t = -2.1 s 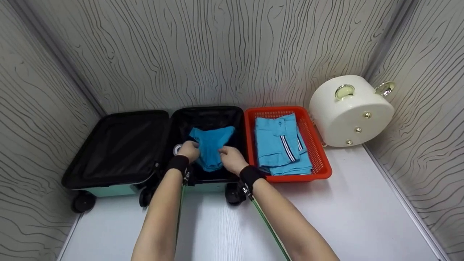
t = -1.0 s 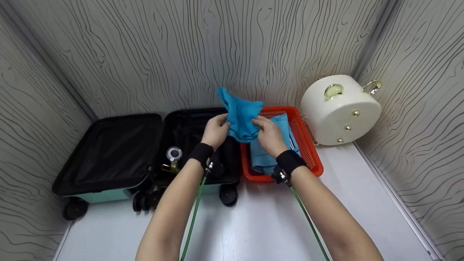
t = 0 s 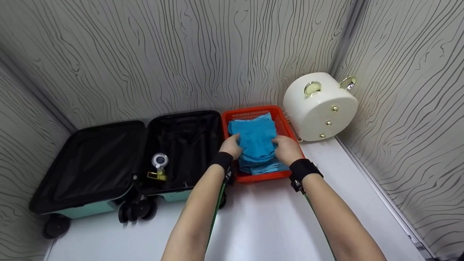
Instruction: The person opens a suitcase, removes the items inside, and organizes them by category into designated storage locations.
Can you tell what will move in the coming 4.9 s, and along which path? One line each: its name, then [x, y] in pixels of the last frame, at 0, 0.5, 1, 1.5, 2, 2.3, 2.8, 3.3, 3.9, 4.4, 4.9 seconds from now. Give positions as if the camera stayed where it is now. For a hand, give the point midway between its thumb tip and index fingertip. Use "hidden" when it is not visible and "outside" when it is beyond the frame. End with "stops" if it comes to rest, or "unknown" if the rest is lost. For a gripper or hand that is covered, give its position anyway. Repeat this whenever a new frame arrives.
left hand: [246, 148] [247, 161] [260, 173] [257, 182] [257, 175] [252, 163] [198, 145] [176, 152] [184, 152] unknown
right hand: [281, 150] [283, 159] [285, 159] [284, 156] [283, 149] [286, 138] [293, 121] [313, 95] [314, 95] [312, 97] [312, 98]

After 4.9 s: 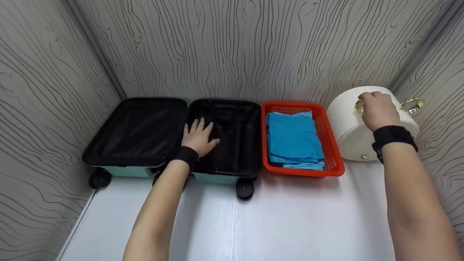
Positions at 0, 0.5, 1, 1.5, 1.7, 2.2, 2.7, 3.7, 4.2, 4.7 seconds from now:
cream cosmetic organizer with gold handles: [372, 124] [372, 130] [373, 138] [378, 149] [381, 156] [390, 184] [385, 210] [325, 211] [327, 211] [335, 212]
shallow cream drawer with gold knob: hidden hidden hidden hidden hidden hidden hidden [286, 192] [286, 192] [296, 194]
right hand: [369, 109] [370, 112] [372, 124] [384, 134] [387, 137] [390, 148] [384, 159] [316, 165] [322, 165] [329, 166]

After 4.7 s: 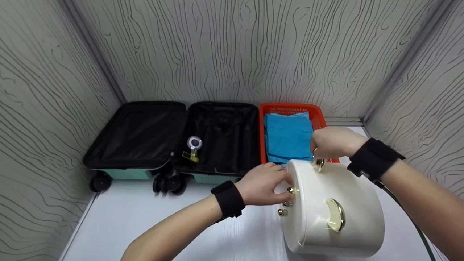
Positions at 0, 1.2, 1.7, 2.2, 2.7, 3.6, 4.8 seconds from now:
shallow cream drawer with gold knob: [294, 191] [285, 199] stops
black and gold lipstick: [188, 156] [188, 156] [188, 156] [188, 156] [191, 157] [194, 158] [220, 142]
left hand: [297, 197] [271, 200] [265, 201] [239, 177] [211, 156] [194, 161] [220, 150]
right hand: [326, 162] [323, 165] [322, 165] [317, 159] [334, 191] stops

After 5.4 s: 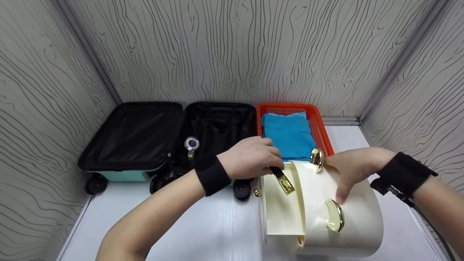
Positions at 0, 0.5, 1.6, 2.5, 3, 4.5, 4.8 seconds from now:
shallow cream drawer with gold knob: [281, 199] [281, 199] [281, 199] [281, 199] [287, 200] [294, 193] [294, 193]
black and gold lipstick: [283, 181] [285, 197] [290, 199] [290, 199] [290, 199] hidden hidden
left hand: [281, 177] [281, 186] [289, 183] [262, 202] [275, 203] [289, 212] [290, 213]

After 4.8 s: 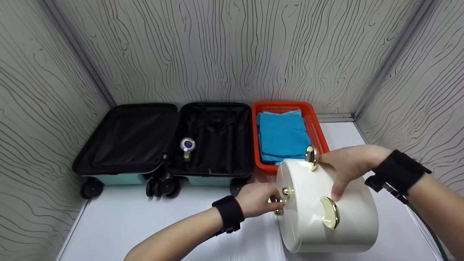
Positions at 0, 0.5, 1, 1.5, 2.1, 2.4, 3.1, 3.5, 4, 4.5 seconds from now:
deep cream drawer with gold knob: [285, 204] [279, 205] [272, 204] stops
small yellow bottle with white cap: [186, 155] [186, 155] [186, 155] [186, 155] hidden hidden hidden hidden [197, 149] [251, 157]
left hand: [287, 211] [273, 210] [259, 209] [257, 209] [214, 159] [201, 151] [194, 157] [193, 158] [201, 150] [254, 156]

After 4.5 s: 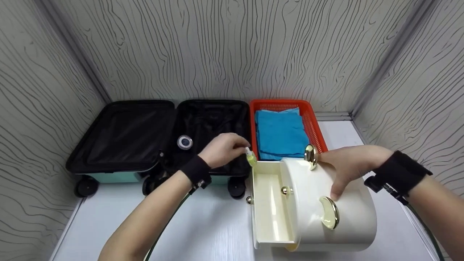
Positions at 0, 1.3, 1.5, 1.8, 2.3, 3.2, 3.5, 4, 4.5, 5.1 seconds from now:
deep cream drawer with gold knob: [270, 203] [270, 203] [270, 203] [270, 203] [270, 203] [270, 203] [272, 204] [279, 205] [284, 204] [283, 204]
small yellow bottle with white cap: [250, 157] [269, 202] [270, 202] [271, 203] [272, 202] [272, 202] [272, 202] hidden hidden hidden
left hand: [253, 155] [273, 195] [270, 193] [272, 198] [275, 183] [256, 208] [260, 210] [276, 210] [286, 210] [278, 216]

